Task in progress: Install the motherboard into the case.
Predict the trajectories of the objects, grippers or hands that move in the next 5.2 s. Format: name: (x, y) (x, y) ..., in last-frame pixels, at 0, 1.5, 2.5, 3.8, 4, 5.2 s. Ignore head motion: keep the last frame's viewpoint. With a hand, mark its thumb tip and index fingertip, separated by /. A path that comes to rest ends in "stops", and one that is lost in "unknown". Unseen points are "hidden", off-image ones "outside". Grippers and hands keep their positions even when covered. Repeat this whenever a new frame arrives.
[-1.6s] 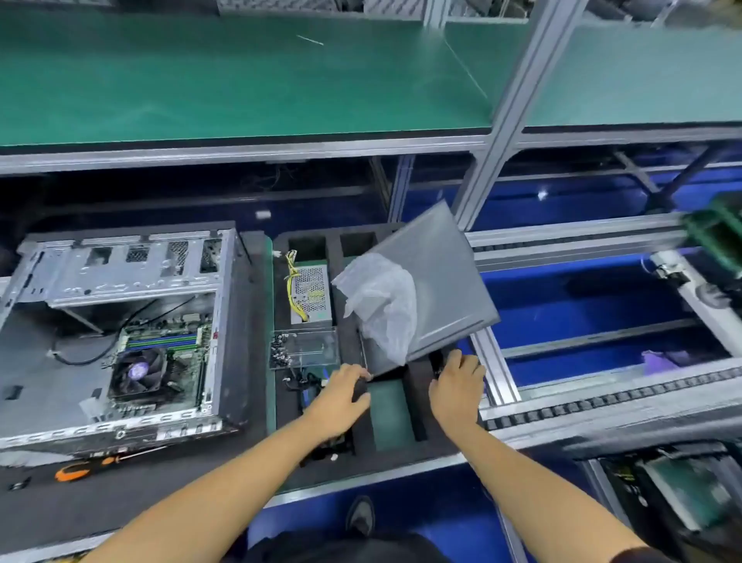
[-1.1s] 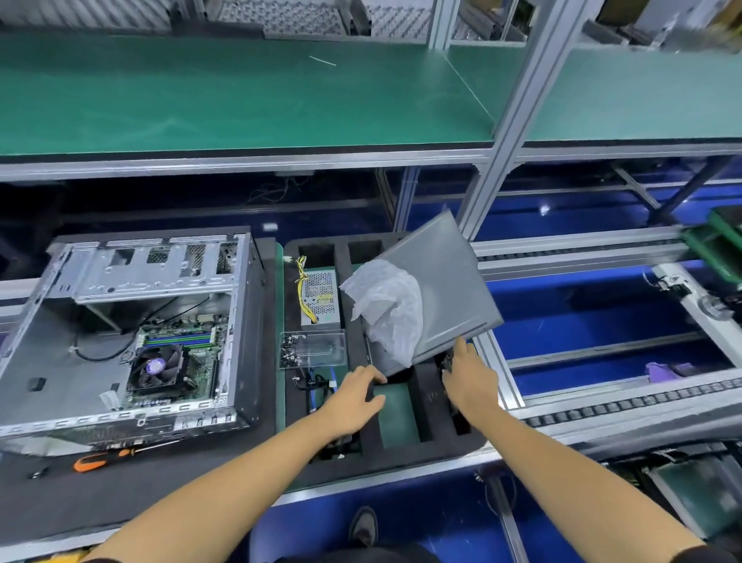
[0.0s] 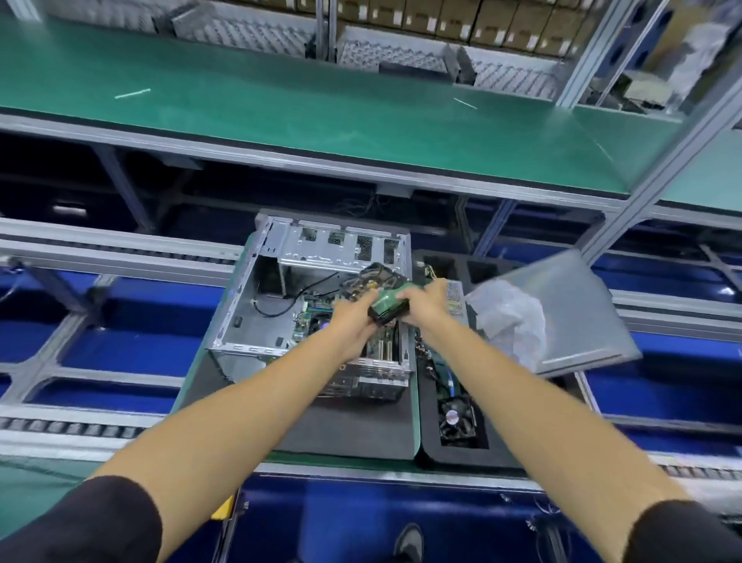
hard drive with green circuit board: (380, 293) (374, 300) (370, 267) stops
black case fan: (456, 418) (456, 418) (456, 418) (456, 418) (456, 418) (470, 337)
left hand: (380, 296)/(372, 302) (366, 303)/(355, 289) (362, 290)/(352, 286) (467, 354)/(466, 340) (463, 395)/(464, 377) (492, 351)/(477, 333)
right hand: (400, 299)/(421, 284) (390, 266)/(381, 264) (391, 265)/(381, 264) (504, 360)/(500, 363) (505, 366)/(498, 368) (486, 342)/(479, 347)

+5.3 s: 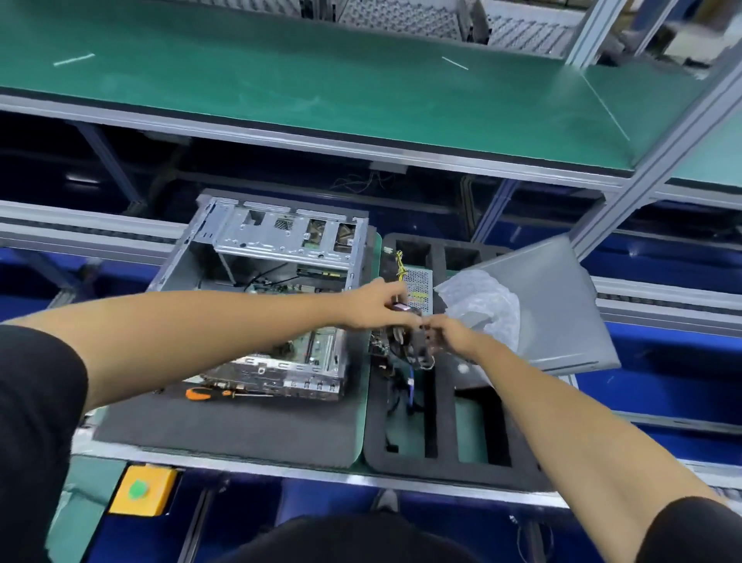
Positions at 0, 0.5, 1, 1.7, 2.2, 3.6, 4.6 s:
black case fan: (405, 326) (274, 298) (235, 310) (239, 337) (240, 349) (228, 356) (228, 356)
left hand: (420, 323)/(400, 313) (276, 262)/(281, 281) (218, 315)/(213, 293) (215, 342)/(221, 327) (226, 343)/(226, 337) (238, 318)/(251, 310) (273, 327)/(275, 313)
right hand: (425, 329)/(415, 337) (327, 301)/(315, 300) (283, 298)/(287, 302) (277, 310)/(283, 312) (270, 319)/(275, 323) (270, 317)/(273, 319) (292, 289)/(289, 300)

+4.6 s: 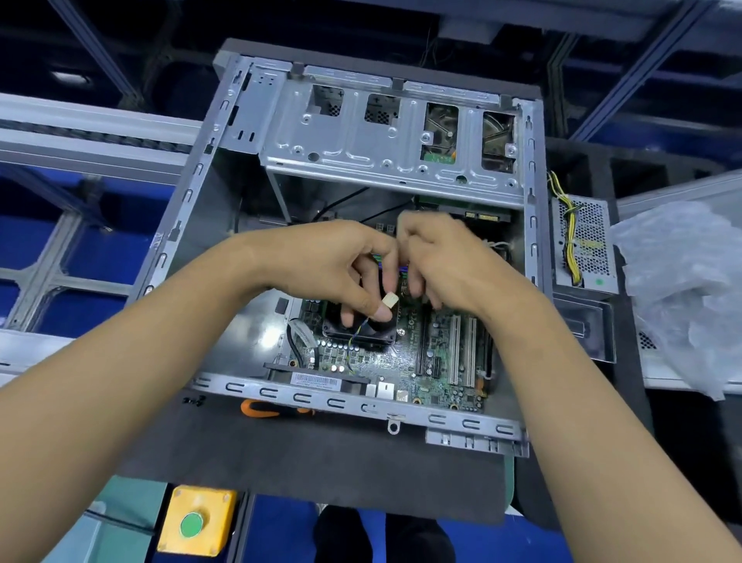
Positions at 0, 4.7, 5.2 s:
right hand: (413, 244)/(403, 262) (345, 269)/(348, 268) (381, 248)/(380, 265)

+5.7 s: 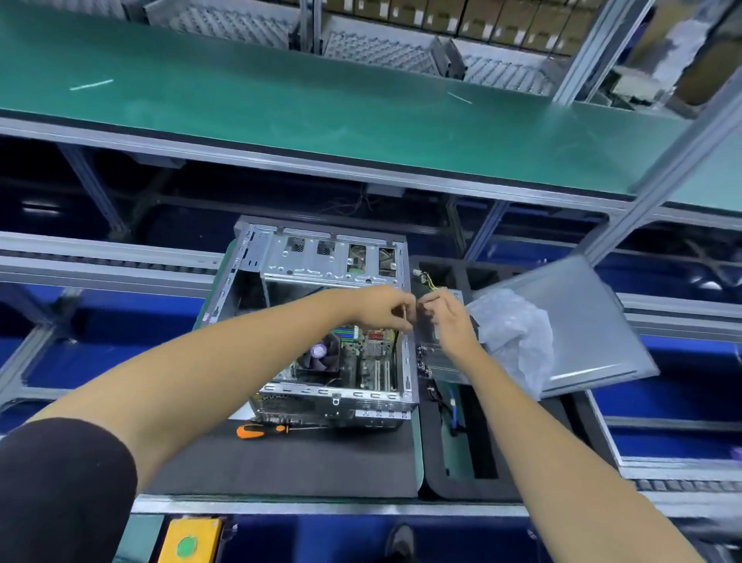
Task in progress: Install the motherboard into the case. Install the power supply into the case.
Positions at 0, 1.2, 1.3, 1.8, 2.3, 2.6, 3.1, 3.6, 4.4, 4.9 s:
gray power supply with yellow wires: (452, 302) (457, 306) (456, 305) (460, 293) (472, 253) (447, 226) (272, 286) (237, 324) (245, 316) (281, 306)
left hand: (411, 323)/(409, 316) (479, 332)/(446, 292) (477, 332)/(446, 293) (481, 314)/(451, 284) (498, 241)/(470, 216) (475, 204)/(440, 171) (307, 237)/(274, 237) (280, 277)/(247, 270) (247, 290)/(200, 249) (251, 281)/(225, 278)
right hand: (428, 305)/(417, 308) (469, 386)/(478, 344) (466, 385)/(476, 344) (466, 381)/(478, 343) (475, 327)/(485, 316) (455, 271)/(455, 252) (282, 318)/(314, 253) (243, 345)/(280, 295) (291, 311)/(315, 293) (305, 303)/(310, 311)

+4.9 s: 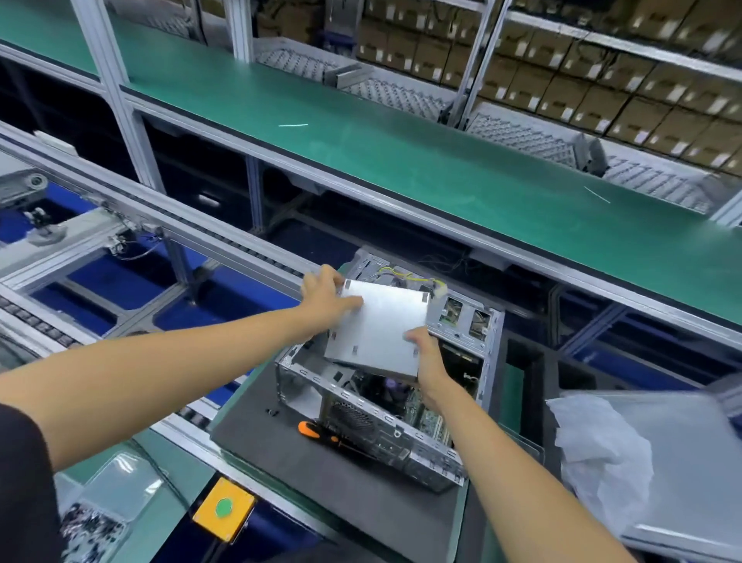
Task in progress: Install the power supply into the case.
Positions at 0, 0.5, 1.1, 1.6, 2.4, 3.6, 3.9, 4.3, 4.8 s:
gray power supply with yellow wires: (378, 329) (368, 338) (369, 332) (352, 336) (340, 334) (336, 342) stops
left hand: (362, 299)/(343, 289) (386, 321)/(356, 298) (381, 321)/(356, 284) (369, 322)/(356, 286) (360, 345)/(344, 287) (358, 355)/(369, 306) (326, 373)/(373, 314) (332, 370)/(367, 318) (359, 339)/(372, 317)
right hand: (402, 332)/(400, 342) (378, 324)/(404, 346) (401, 343)/(385, 339) (374, 343)/(365, 343) (352, 349)/(344, 351) (367, 336)/(370, 328) (365, 343)/(362, 334) (363, 343)/(357, 325) (362, 344)/(357, 325)

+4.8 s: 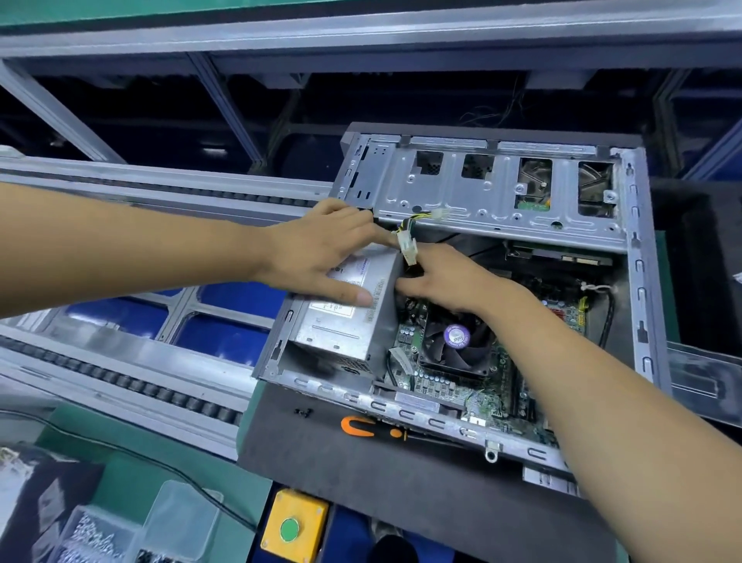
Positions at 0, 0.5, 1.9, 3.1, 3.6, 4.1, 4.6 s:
gray power supply with yellow wires: (347, 306) (340, 319) (353, 313) (335, 318) (334, 323) (345, 323) (344, 318)
left hand: (377, 294)/(394, 242) (384, 293)/(401, 260) (336, 370)/(397, 299) (458, 293)/(444, 247) (403, 353)/(402, 291) (354, 367)/(384, 312) (393, 320)/(384, 301)
right hand: (394, 287)/(375, 261) (394, 289)/(389, 276) (390, 301)/(380, 281) (376, 302)/(377, 294) (374, 322)/(364, 288) (381, 327)/(379, 283) (387, 320)/(382, 270)

